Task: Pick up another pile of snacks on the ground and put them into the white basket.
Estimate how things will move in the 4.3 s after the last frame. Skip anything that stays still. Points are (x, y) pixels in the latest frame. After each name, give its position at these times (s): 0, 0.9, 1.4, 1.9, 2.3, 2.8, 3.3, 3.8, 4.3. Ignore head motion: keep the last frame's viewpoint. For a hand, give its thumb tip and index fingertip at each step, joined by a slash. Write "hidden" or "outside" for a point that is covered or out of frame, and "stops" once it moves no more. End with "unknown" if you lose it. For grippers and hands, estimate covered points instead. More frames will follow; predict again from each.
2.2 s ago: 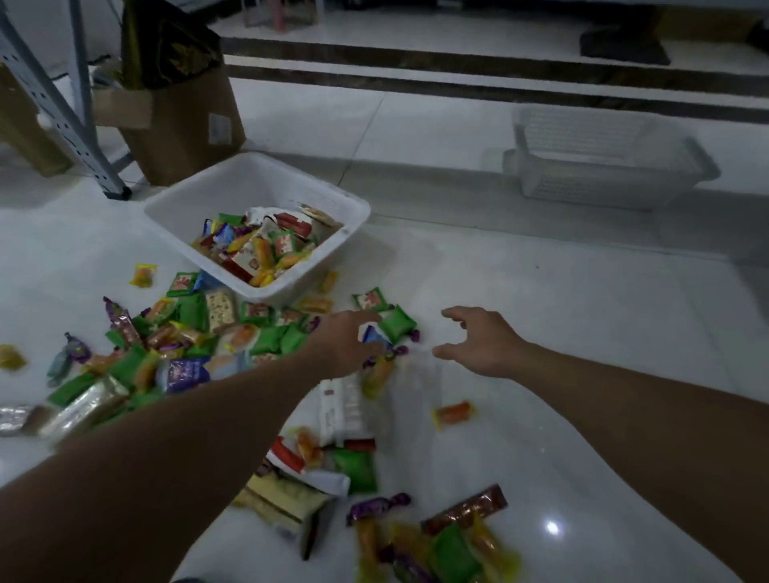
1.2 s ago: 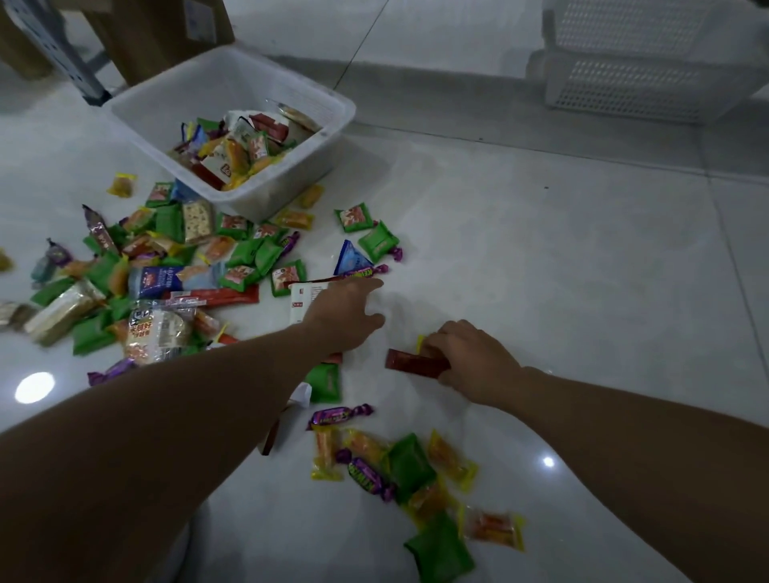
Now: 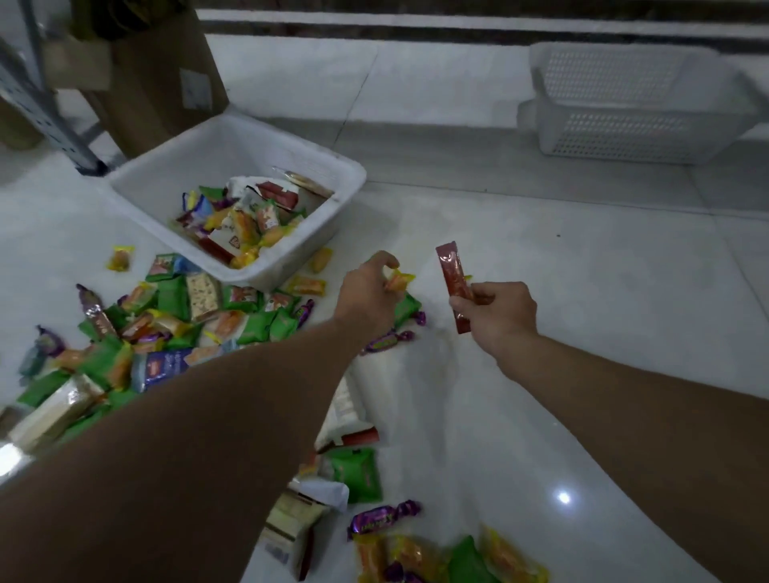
red stick packet with orange candy: (455, 286) (186, 149) (200, 170) hidden hidden hidden hidden hidden hidden
small yellow candy: (398, 281) (174, 175) (170, 181) hidden hidden hidden hidden hidden hidden
blue triangular snack with green packet: (373, 323) (373, 323) (373, 323) (373, 323) (373, 323) (373, 323) (382, 304) (406, 310) (410, 313)
green packet with purple candy: (406, 309) (406, 309) (406, 309) (406, 309) (406, 309) (397, 306) (419, 297) (435, 309) (446, 323)
left hand: (400, 291)/(399, 271) (185, 179)/(182, 160) (194, 186)/(188, 168) (260, 224)/(248, 188) (353, 310)/(339, 268) (367, 324)/(356, 268) (385, 323)/(378, 260) (412, 327)/(411, 288) (415, 325)/(417, 306)
right hand: (452, 297)/(458, 296) (209, 172)/(213, 172) (218, 170)/(244, 167) (313, 260)/(348, 217) (392, 321)/(412, 280) (386, 303)/(413, 276) (405, 303)/(420, 301) (416, 316)/(430, 315) (428, 326)/(442, 327)

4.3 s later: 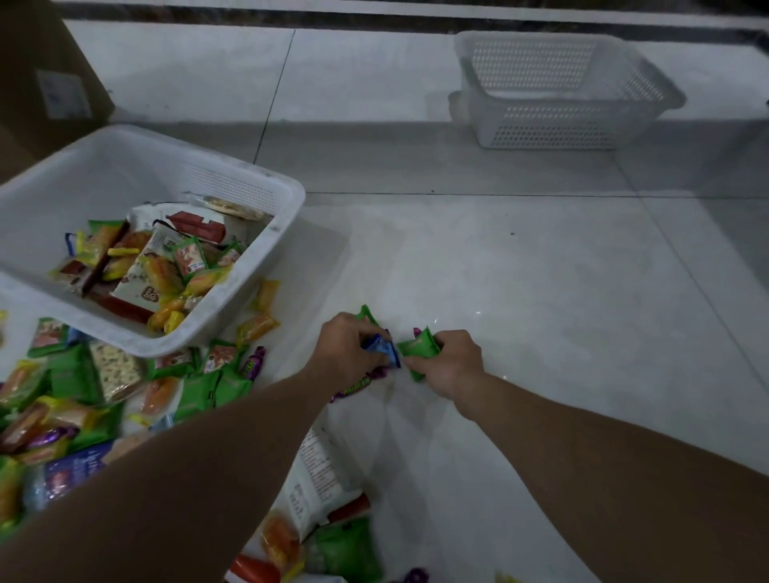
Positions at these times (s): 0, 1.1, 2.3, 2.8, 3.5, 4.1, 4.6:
blue triangular snack with green packet: (379, 343) (137, 215) (77, 256) stops
green packet with purple candy: (419, 349) (223, 220) (160, 232) stops
bunch of green snack packets: (211, 385) (211, 385) (211, 385) (211, 385) (231, 374) (244, 375) (295, 402)
bunch of yellow candies: (261, 313) (261, 313) (261, 313) (261, 313) (254, 325) (279, 338) (338, 371)
left hand: (387, 358)/(386, 335) (141, 224)/(131, 206) (110, 283)/(55, 238) (197, 419)/(125, 372) (255, 381)/(224, 345) (255, 390)/(230, 351) (295, 420)/(281, 397)
right hand: (402, 358)/(418, 356) (187, 234)/(207, 232) (200, 254)/(221, 222) (271, 355)/(288, 306) (244, 342)/(238, 299) (286, 350)/(286, 340) (342, 404)/(337, 353)

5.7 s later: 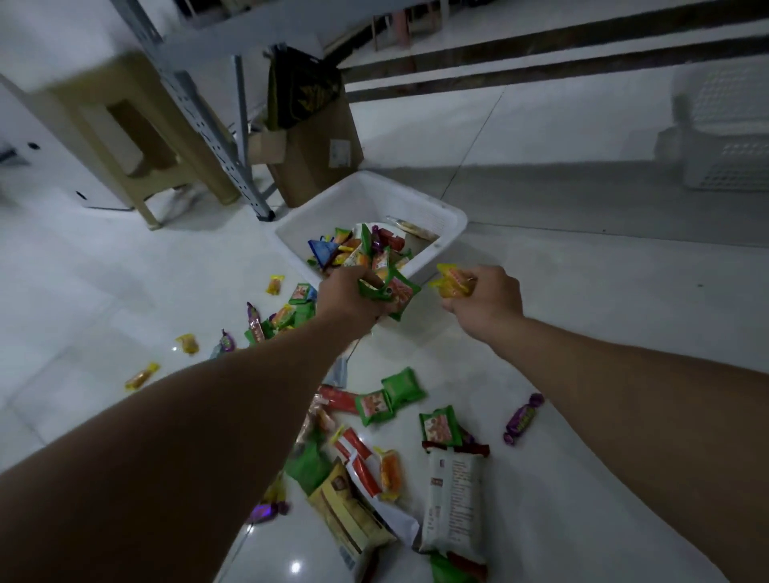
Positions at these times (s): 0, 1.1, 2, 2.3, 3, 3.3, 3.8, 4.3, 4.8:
bunch of green snack packets: (389, 291) (330, 225) (332, 244) stops
bunch of yellow candies: (452, 281) (367, 214) (382, 234) stops
printed green packet with purple candy: (441, 427) (441, 427) (441, 427) (441, 427) (452, 428) (457, 432) (460, 428) (448, 376) (403, 299)
purple twist-wrapped candy: (523, 418) (523, 418) (523, 418) (523, 418) (524, 424) (527, 436) (523, 438) (520, 389) (475, 305)
left hand: (398, 303)/(383, 286) (334, 223)/(318, 222) (349, 264)/(333, 234) (407, 315)/(390, 275) (439, 427)/(464, 393) (436, 429)/(460, 408) (453, 443)/(452, 418) (456, 394)/(448, 380) (414, 305)/(402, 300)
right hand: (438, 299)/(453, 277) (349, 226)/(359, 213) (376, 272)/(392, 242) (434, 328)/(464, 289) (529, 437)/(510, 401) (546, 440)/(525, 431) (532, 442)/(527, 430) (521, 402)/(525, 389) (468, 321)/(475, 315)

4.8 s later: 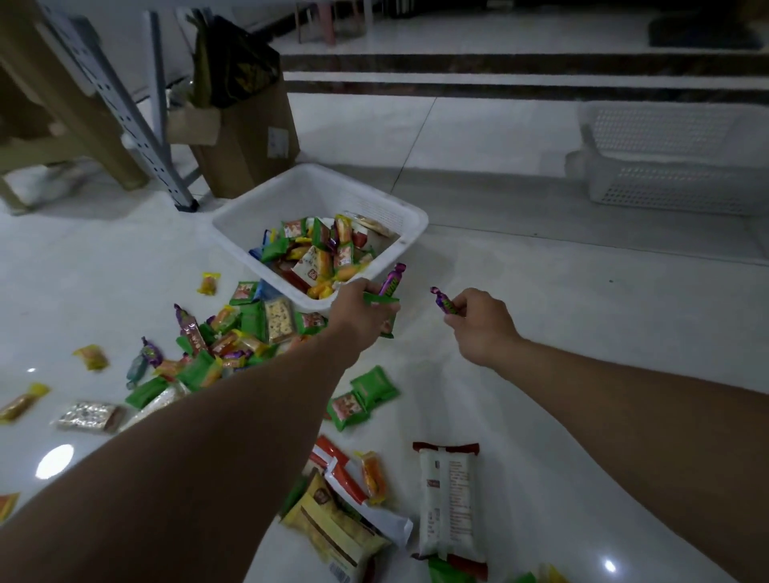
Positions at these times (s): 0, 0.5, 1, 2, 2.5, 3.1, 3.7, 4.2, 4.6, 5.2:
printed green packet with purple candy: (386, 295) (301, 240) (299, 244) (304, 268) stops
purple twist-wrapped candy: (443, 301) (353, 229) (336, 249) stops
white snack pack with red ends: (449, 504) (449, 504) (449, 504) (449, 504) (466, 495) (490, 475) (671, 521) (682, 499) (690, 493) (688, 457)
green packet with orange candy: outside outside outside outside outside outside outside (571, 568) (580, 547) (573, 445)
left hand: (398, 301)/(384, 295) (314, 243)/(305, 241) (307, 243)/(300, 237) (401, 364)/(388, 319) (436, 387)/(431, 340) (478, 391)/(479, 349) outside outside/(593, 553) (573, 569)/(582, 521) (577, 477)/(571, 446)
right hand: (448, 314)/(452, 309) (345, 235)/(354, 229) (337, 230)/(346, 229) (432, 510)/(428, 410) (473, 481)/(498, 471) (500, 497)/(510, 450) (655, 543)/(709, 539) (656, 511)/(717, 523) (663, 504)/(723, 520) (666, 468)/(719, 484)

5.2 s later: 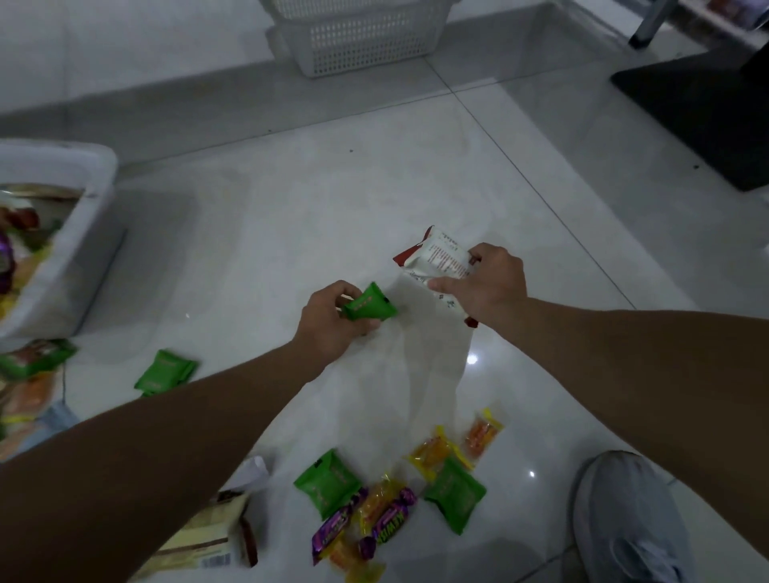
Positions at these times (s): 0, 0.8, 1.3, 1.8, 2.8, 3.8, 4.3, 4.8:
white snack pack with red ends: (437, 264) (32, 152) outside outside stops
green packet with orange candy: (368, 305) outside outside outside hidden hidden hidden hidden
yellow wrapped candy: (434, 453) (434, 453) (434, 453) (434, 453) (434, 453) (435, 445) (415, 372) (268, 234)
orange candy with yellow ends: (481, 435) (481, 435) (481, 435) (481, 435) (481, 435) (476, 387) (472, 353) (319, 227)
left hand: (378, 328)/(364, 307) outside outside outside (304, 385)/(286, 337) (442, 466)/(428, 417) (421, 388)/(413, 371) (286, 250)/(256, 238)
right hand: (425, 282)/(457, 271) outside/(40, 147) outside outside (392, 427)/(340, 365) (472, 404)/(487, 386) (470, 367)/(481, 357) (312, 242)/(315, 227)

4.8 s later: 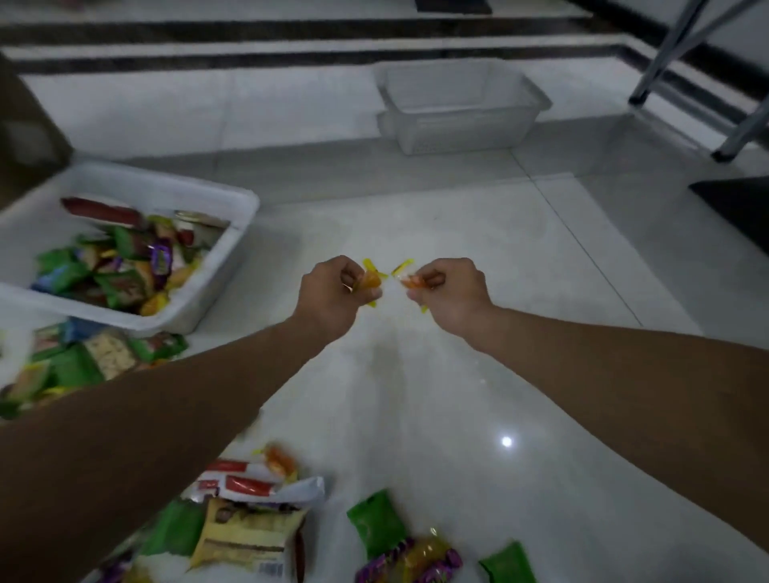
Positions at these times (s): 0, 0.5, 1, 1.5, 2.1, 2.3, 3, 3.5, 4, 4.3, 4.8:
yellow wrapped candy: (370, 281) (93, 204) (65, 248) hidden hidden hidden hidden hidden hidden hidden hidden
orange candy with yellow ends: (412, 282) (136, 205) (101, 223) hidden hidden hidden hidden hidden hidden hidden hidden
plain green packet: (377, 522) (377, 522) (377, 522) (377, 522) (377, 522) (377, 522) (351, 485) (324, 453) (249, 340) (135, 290) (139, 267)
bunch of purple and yellow candies: (429, 561) (429, 561) (429, 561) (429, 561) (429, 561) (429, 561) (405, 529) (396, 442) (323, 316) (205, 268) (170, 216)
purple twist-wrapped candy: (382, 563) (382, 563) (382, 563) (382, 563) (382, 563) (382, 563) (368, 537) (357, 474) (357, 474) (357, 474) hidden
left hand: (385, 297)/(365, 284) (123, 210)/(122, 213) (81, 237)/(80, 239) (157, 288)/(138, 257) (348, 482)/(324, 425) (389, 524)/(362, 457) (363, 500)/(339, 461) (334, 464)/(313, 437) (253, 338)/(238, 323) (146, 288)/(120, 271) (131, 256)/(125, 238)
right hand: (407, 294)/(411, 282) (157, 220)/(167, 211) (135, 228)/(139, 225) (198, 291)/(210, 250) (362, 462)/(331, 412) (400, 504)/(374, 455) (417, 543)/(393, 507) (402, 450)/(397, 427) (322, 330)/(331, 317) (200, 281)/(219, 280) (162, 224)/(191, 227)

